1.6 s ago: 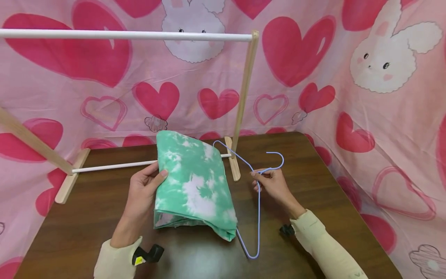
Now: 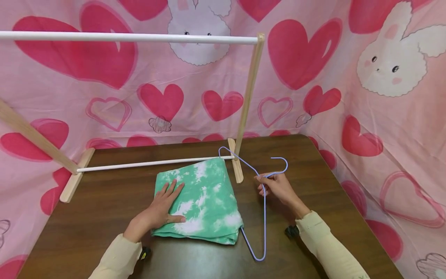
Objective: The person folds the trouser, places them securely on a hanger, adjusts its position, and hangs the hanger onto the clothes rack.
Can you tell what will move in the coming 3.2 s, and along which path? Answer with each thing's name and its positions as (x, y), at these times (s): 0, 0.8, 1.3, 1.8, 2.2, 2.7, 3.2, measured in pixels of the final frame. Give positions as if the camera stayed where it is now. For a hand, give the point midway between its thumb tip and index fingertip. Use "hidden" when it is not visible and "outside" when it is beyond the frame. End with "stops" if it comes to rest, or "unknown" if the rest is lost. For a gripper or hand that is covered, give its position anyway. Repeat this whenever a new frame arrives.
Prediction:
green tie-dye trousers: (199, 200) (199, 201) (199, 198) (202, 188) (196, 171) (210, 157) hidden
light purple wire hanger: (263, 191) (252, 179) (236, 172) (216, 154) (208, 134) (215, 104) hidden
left hand: (183, 203) (180, 205) (181, 207) (194, 178) (218, 159) (221, 114) unknown
right hand: (258, 180) (243, 167) (224, 158) (204, 141) (196, 113) (203, 74) unknown

